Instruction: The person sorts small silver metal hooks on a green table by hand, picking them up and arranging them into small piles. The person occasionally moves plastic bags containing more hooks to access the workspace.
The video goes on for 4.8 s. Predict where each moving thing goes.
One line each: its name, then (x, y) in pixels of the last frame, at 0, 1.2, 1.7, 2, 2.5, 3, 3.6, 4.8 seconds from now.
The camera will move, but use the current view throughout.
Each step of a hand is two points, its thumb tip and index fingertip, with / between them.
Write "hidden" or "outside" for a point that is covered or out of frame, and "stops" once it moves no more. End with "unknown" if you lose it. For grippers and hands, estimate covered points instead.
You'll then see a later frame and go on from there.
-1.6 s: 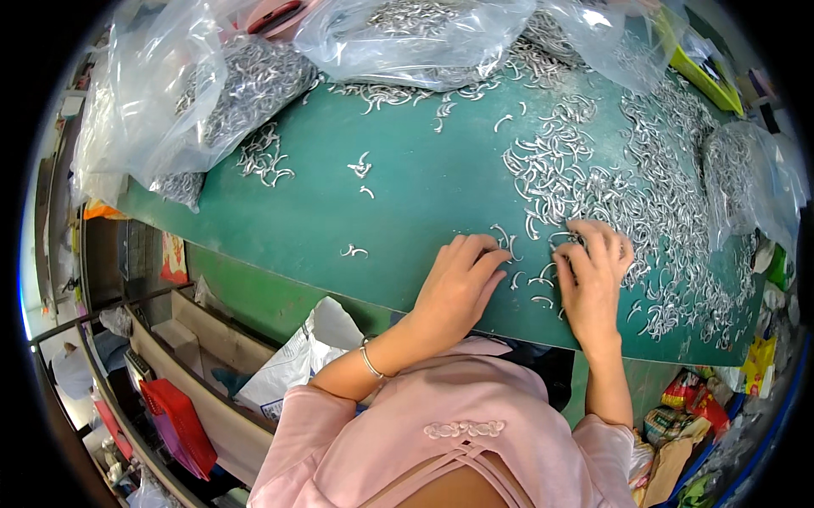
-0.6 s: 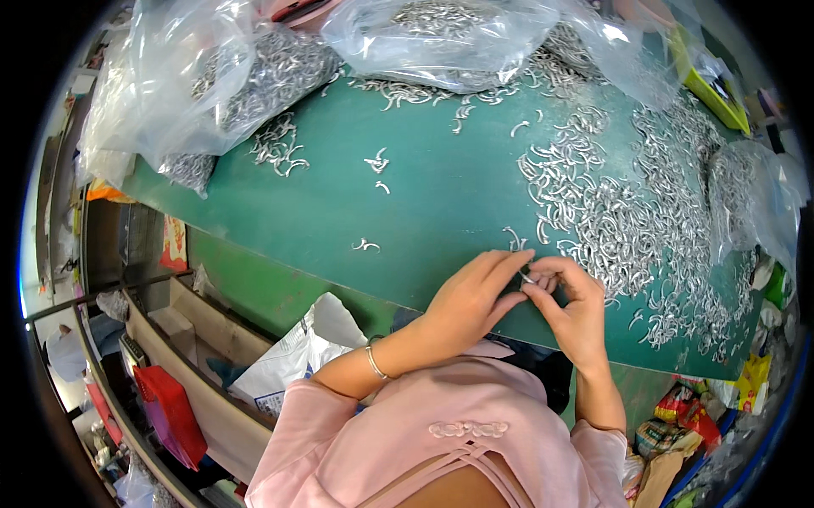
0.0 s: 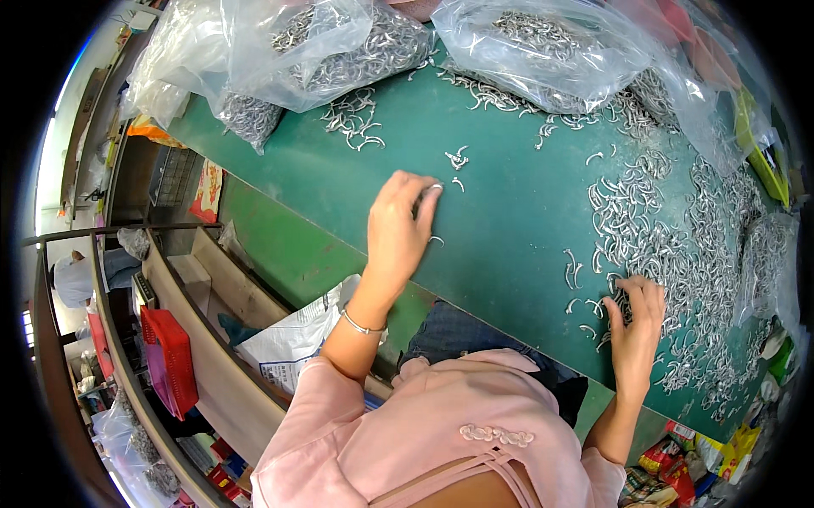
small curved silver metal hook: (436, 187) (419, 238) (419, 238) (419, 238) (419, 238) (419, 238) (419, 238) hidden
small curved silver metal hook: hidden (569, 289) (453, 178) (439, 180) (439, 180) (439, 180) (439, 180) hidden
small curved silver metal hook: hidden hidden hidden hidden (592, 241) (541, 204) hidden hidden
left hand: (433, 192)/(432, 184) (524, 303)/(541, 280) (447, 184)/(454, 173) (525, 250)/(539, 233) (585, 248)/(592, 236) (527, 209)/(530, 201) (498, 217)/(511, 192) (479, 213)/(497, 191)
right hand: (611, 302)/(622, 285) (567, 295)/(575, 294) (599, 288)/(611, 263) (624, 292)/(633, 280) (629, 290)/(636, 285) (603, 225)/(614, 217) (578, 240)/(580, 223) (527, 220)/(535, 212)

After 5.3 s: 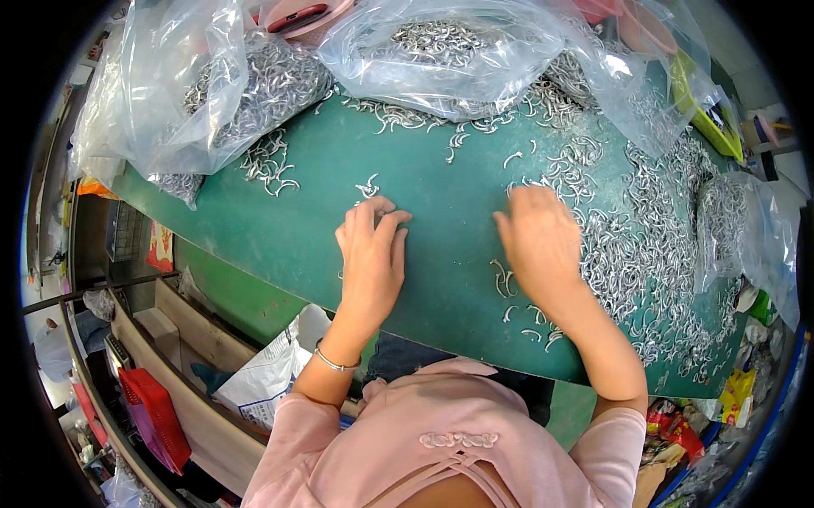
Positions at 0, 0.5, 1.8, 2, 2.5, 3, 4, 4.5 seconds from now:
small curved silver metal hook: hidden hidden hidden (549, 187) (411, 209) hidden hidden hidden
left hand: (401, 234)/(407, 217) (405, 225)/(407, 195) (407, 235)/(415, 212) (404, 231)/(412, 208) (401, 228)/(404, 187) (401, 232)/(408, 214) (403, 240)/(411, 223) (426, 252)/(441, 227)
right hand: (502, 218)/(515, 210) (455, 216)/(451, 192) (538, 193)/(538, 179) (552, 194)/(559, 185) (429, 215)/(431, 207) (554, 188)/(564, 185) (552, 211)/(553, 207) (520, 213)/(524, 197)

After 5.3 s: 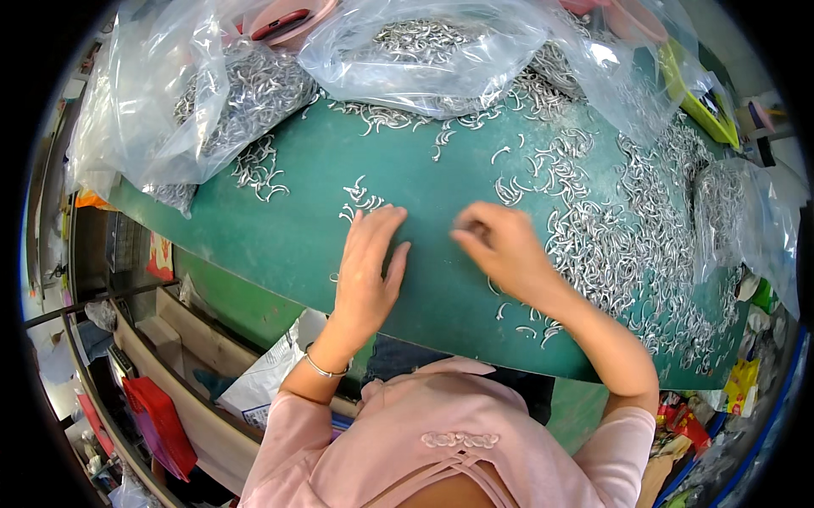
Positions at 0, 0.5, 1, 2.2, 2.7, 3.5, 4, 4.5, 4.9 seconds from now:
left hand: (400, 246)/(400, 216) (393, 245)/(401, 224) (388, 240)/(395, 223) (475, 302)/(488, 280) (483, 303)/(498, 283) (373, 268)/(375, 243) (394, 289)/(396, 263) (372, 286)/(377, 276) (381, 284)/(385, 270)
right hand: (459, 233)/(465, 228) (523, 209)/(525, 191) (534, 212)/(539, 187) (533, 289)/(537, 259) (533, 235)/(536, 221) (448, 248)/(452, 236) (492, 244)/(495, 206) (540, 239)/(543, 222) (505, 226)/(510, 219)

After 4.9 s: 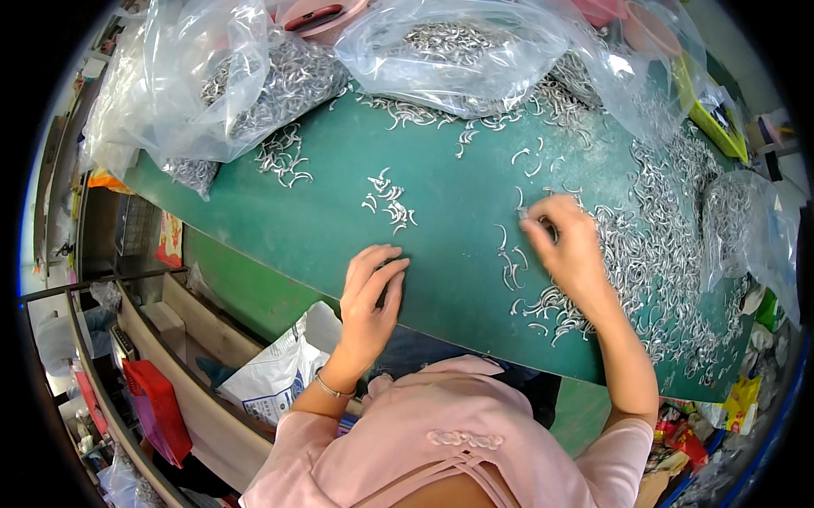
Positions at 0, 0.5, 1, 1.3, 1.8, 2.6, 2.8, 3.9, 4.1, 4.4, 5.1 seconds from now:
left hand: (398, 275)/(404, 260) (427, 260)/(437, 231) (432, 250)/(439, 213) (443, 257)/(456, 224) (421, 243)/(435, 209) (496, 315)/(517, 288) (507, 318)/(524, 293) (386, 275)/(384, 248) (385, 272)/(382, 252) (380, 273)/(380, 257) (389, 274)/(394, 259)
right hand: (521, 224)/(526, 218) (543, 186)/(549, 181) (449, 220)/(454, 212) (541, 207)/(553, 203) (456, 230)/(460, 212) (604, 265)/(617, 249) (557, 267)/(563, 256) (442, 272)/(436, 255) (402, 262)/(399, 253) (406, 244)/(401, 238) (557, 283)/(567, 268)

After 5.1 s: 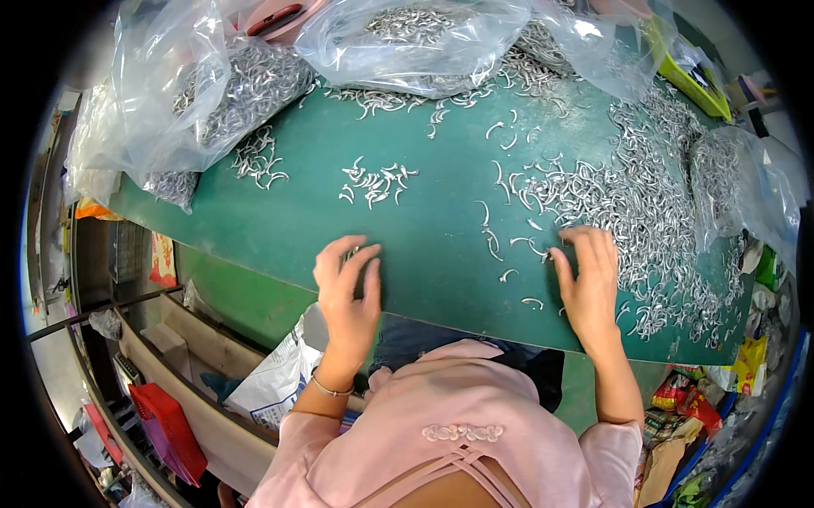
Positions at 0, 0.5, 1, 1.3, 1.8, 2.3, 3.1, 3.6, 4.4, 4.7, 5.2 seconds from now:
small curved silver metal hook: hidden (498, 278) (472, 273) (477, 267) (380, 192) hidden hidden hidden hidden hidden hidden
left hand: (372, 265)/(375, 249) (471, 289)/(480, 270) (469, 277)/(475, 267) (473, 271)/(486, 262) (376, 195)/(383, 175) (406, 246)/(416, 224) (381, 266)/(369, 242) (367, 276)/(342, 243) (373, 256)/(353, 230) (364, 247)/(352, 230) (358, 243)/(348, 229)
right hand: (546, 255)/(554, 239) (512, 287)/(515, 279) (550, 271)/(558, 261) (515, 276)/(526, 261) (567, 239)/(574, 227) (531, 258)/(533, 245) (466, 228)/(456, 206) (416, 192)/(412, 183) (428, 187)/(427, 184) (427, 194)/(428, 189) (403, 184)/(403, 179)

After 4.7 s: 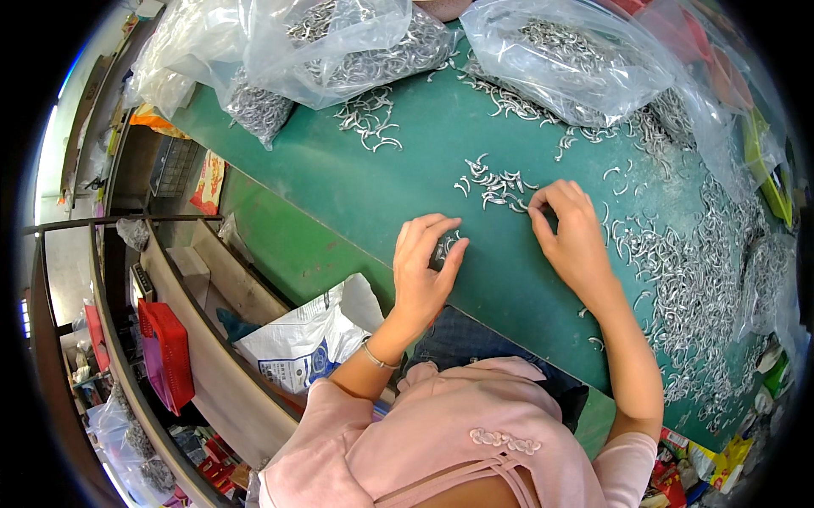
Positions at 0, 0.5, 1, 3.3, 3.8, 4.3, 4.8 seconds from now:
left hand: (459, 242)/(454, 222) (455, 237)/(451, 220) (461, 240)/(455, 220) (548, 288)/(571, 267) (605, 287)/(631, 264) (622, 309)/(632, 301) (647, 299)/(646, 291)
right hand: (535, 212)/(538, 207) (515, 194)/(517, 189) (511, 188)/(512, 182) (659, 329)/(679, 315) (623, 351)/(637, 332) (635, 331)/(667, 308) (630, 329)/(659, 309)

